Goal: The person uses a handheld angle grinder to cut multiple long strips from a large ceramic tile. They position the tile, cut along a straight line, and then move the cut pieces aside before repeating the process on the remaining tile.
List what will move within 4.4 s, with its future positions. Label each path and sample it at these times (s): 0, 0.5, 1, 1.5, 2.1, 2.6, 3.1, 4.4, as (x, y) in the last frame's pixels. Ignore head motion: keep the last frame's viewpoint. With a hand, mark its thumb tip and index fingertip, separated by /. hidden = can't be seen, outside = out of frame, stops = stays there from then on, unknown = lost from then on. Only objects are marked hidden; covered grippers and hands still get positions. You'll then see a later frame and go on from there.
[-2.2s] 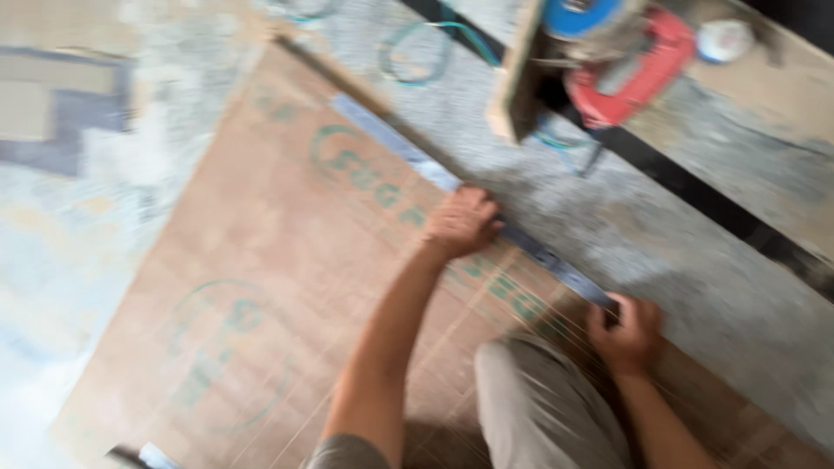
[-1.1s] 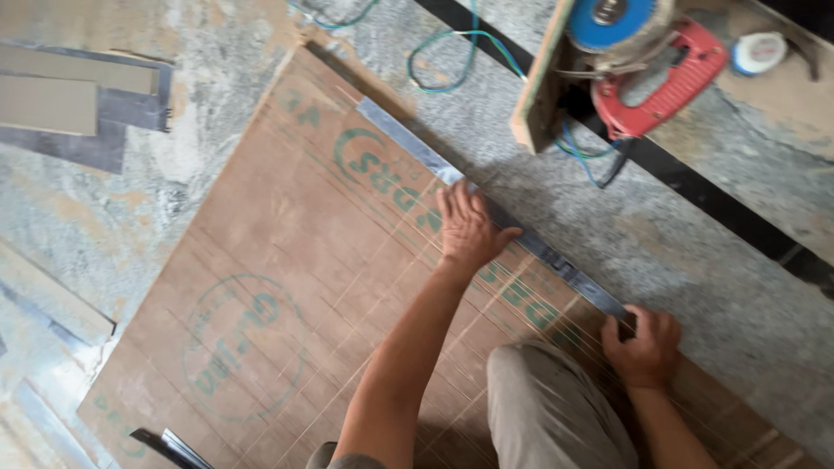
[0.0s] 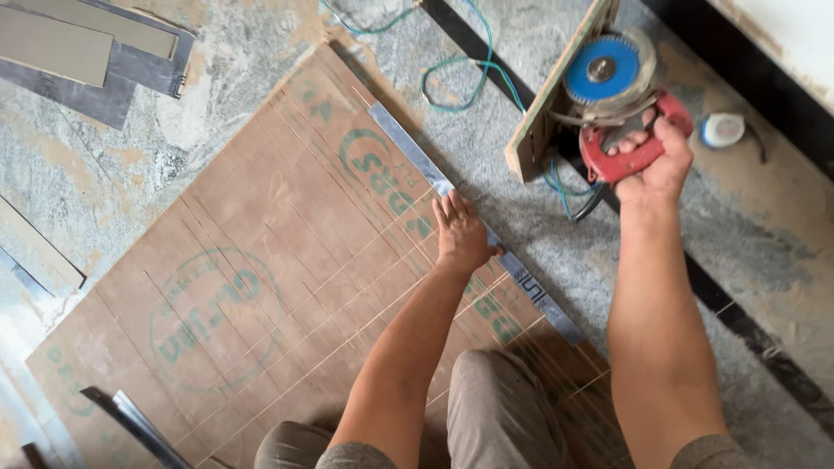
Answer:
red handheld cutter with blue blade: (606, 104) (648, 280) (642, 352) (637, 347) (613, 329) (588, 297) (558, 267) (493, 190)
blue-grey strip with black lettering: (477, 224) (467, 216) (463, 215) (464, 221) (465, 221) (461, 207) (455, 200) (529, 291)
left hand: (502, 256)/(462, 197) (505, 261)/(463, 202) (502, 259)/(460, 202) (501, 260)/(460, 203) (503, 262)/(463, 203) (492, 240)/(465, 199) (477, 223)/(441, 173) (417, 153)/(397, 122)
right hand: (660, 105)/(649, 108) (679, 340)/(679, 305) (672, 416)/(675, 391) (652, 399)/(668, 393) (630, 367)/(647, 368) (598, 325)/(620, 332) (568, 289)/(587, 288) (494, 198)/(524, 196)

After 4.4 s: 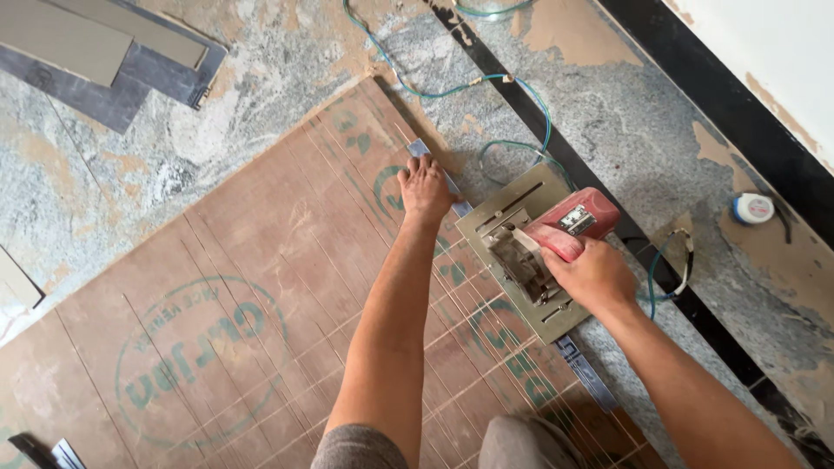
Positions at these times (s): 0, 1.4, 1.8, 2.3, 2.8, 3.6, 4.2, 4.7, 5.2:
red handheld cutter with blue blade: (537, 244) (495, 199) (464, 166) (430, 136) (426, 113) (682, 172) (654, 191) stops
blue-grey strip with black lettering: (571, 353) (532, 300) (516, 274) (506, 253) (498, 256) (478, 251) (485, 262) (502, 265) (472, 356)
very thin offcut strip: hidden hidden hidden hidden hidden hidden (501, 282) (410, 279) (287, 402)
left hand: (458, 197)/(440, 164) (573, 393)/(576, 349) (574, 394)/(576, 348) (575, 397)/(578, 348) (574, 403)/(575, 349) (563, 405)/(558, 348) (565, 399)/(551, 353) (499, 387)/(492, 356) (356, 444)/(355, 442)
right hand: (544, 253)/(571, 253) (500, 192)/(525, 193) (470, 146)/(492, 160) (434, 102)/(451, 114) (418, 86)/(433, 85) (750, 206)/(706, 183) (705, 261)/(686, 251) (583, 375)/(591, 367) (530, 450)/(540, 436)

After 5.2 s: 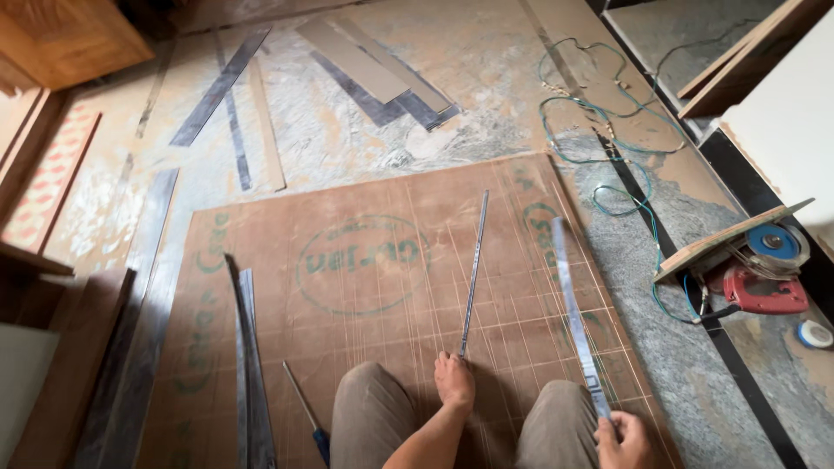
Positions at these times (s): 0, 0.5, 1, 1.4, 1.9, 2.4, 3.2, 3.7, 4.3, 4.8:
blue-grey strip with black lettering: (576, 323) (562, 302) (551, 291) (505, 309) (278, 355) (239, 382) hidden hidden hidden hidden
very thin offcut strip: (476, 267) (461, 293) (222, 294) (116, 383) stops
bunch of narrow blue-grey strips: (250, 371) (250, 371) (250, 371) (250, 371) (250, 371) (250, 391) (249, 368) (256, 366) (242, 389) (209, 376)
left hand: (464, 354)/(462, 354) (441, 364)/(432, 363) (219, 331)/(222, 329) (237, 410)/(229, 403) (306, 405)/(319, 403) (267, 453)/(238, 455) (271, 465)/outside (268, 459)/outside (239, 454)/(270, 463) (230, 435)/(233, 454)
right hand: (599, 407)/(609, 403) (575, 379)/(581, 373) (559, 373)/(566, 365) (514, 382)/(514, 361) (428, 454)/(425, 424) (471, 438)/(481, 405) (458, 448)/(471, 410) (455, 448)/(468, 411) stops

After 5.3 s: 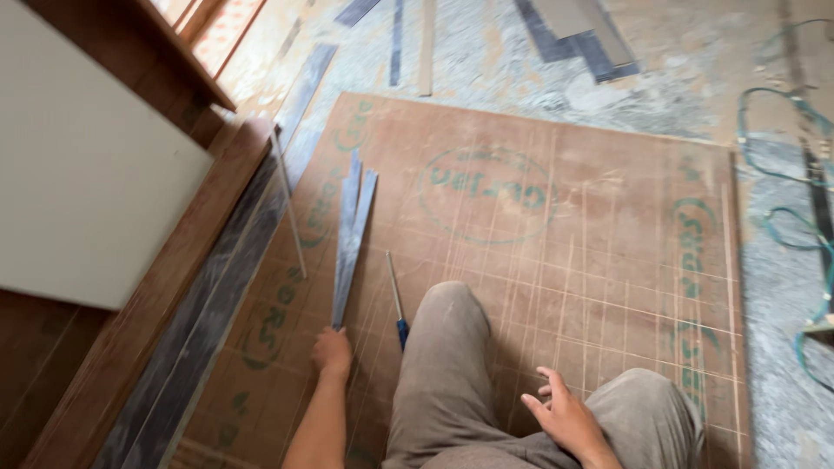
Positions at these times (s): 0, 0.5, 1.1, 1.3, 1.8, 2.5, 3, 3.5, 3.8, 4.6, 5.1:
bunch of narrow blue-grey strips: (349, 241) (355, 209) stops
left hand: (345, 318)/(330, 327) (402, 343)/(374, 333) (523, 301)/(499, 270) (558, 346)/(500, 287) (551, 356)/(498, 287) (558, 349)/(519, 296) (556, 355)/(551, 328) (551, 359)/(549, 324) (554, 365)/(555, 330) (625, 468)/(617, 462) (580, 346)/(575, 341)
right hand: (527, 398)/(544, 369) outside outside outside outside outside outside outside outside outside outside

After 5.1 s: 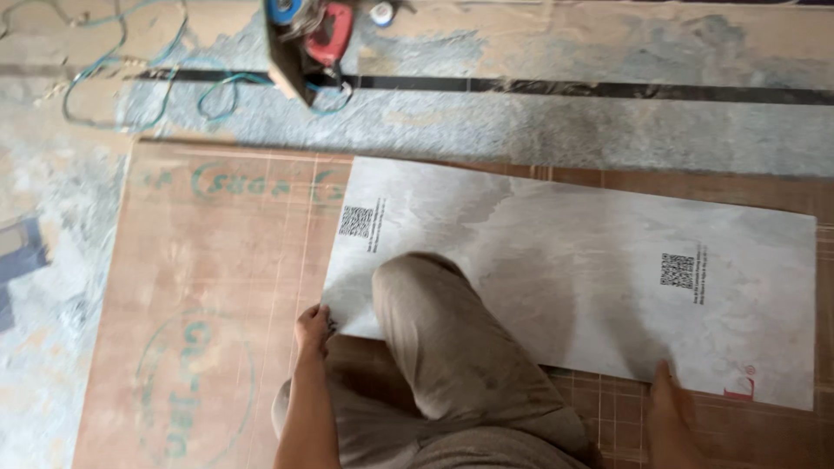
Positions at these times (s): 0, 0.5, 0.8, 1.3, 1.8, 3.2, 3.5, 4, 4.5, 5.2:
large grey marbled tile sheet: (567, 274) (507, 290) (508, 254) (494, 254) (498, 214) (360, 243) (335, 245) (324, 250) (317, 241) (348, 205)
left hand: (331, 296)/(330, 295) (281, 302)/(271, 294) (256, 294)/(246, 289) (279, 292)/(254, 307) (394, 322)/(339, 307) (325, 306)/(281, 314) (322, 311)/(277, 314) (324, 318)/(284, 312) (328, 317)/(286, 311) (333, 309)/(286, 310)
right hand: (659, 361)/(664, 385) (616, 322)/(619, 334) (596, 322)/(600, 334) (662, 301)/(688, 301) (675, 301)/(705, 304) (556, 278)/(585, 277) (537, 285)/(565, 276) (529, 277)/(553, 272) (530, 278)/(551, 273) (535, 178)/(553, 139)

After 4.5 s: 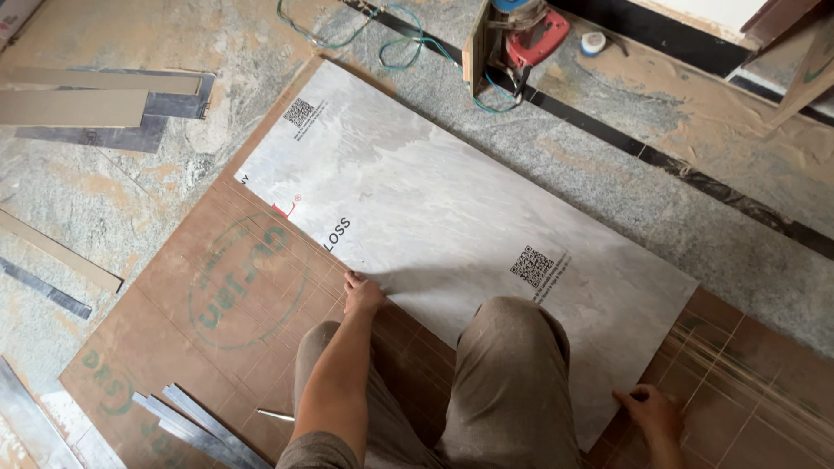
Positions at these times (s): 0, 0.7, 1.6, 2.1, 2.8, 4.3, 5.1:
large grey marbled tile sheet: (450, 234) (442, 221) (453, 238) (467, 239) (462, 246) (466, 233) (464, 244)
left hand: (391, 293)/(358, 266) (398, 288)/(359, 265) (422, 220)/(407, 216) (500, 166)/(491, 159) (493, 159)/(492, 158) (502, 172)/(497, 162) (498, 166)/(495, 154)
right hand: (604, 380)/(627, 388) (674, 287)/(723, 259) (692, 280)/(700, 282) (689, 286)/(699, 281) (685, 285)/(692, 282) (689, 282)/(705, 273) (678, 286)/(685, 286)

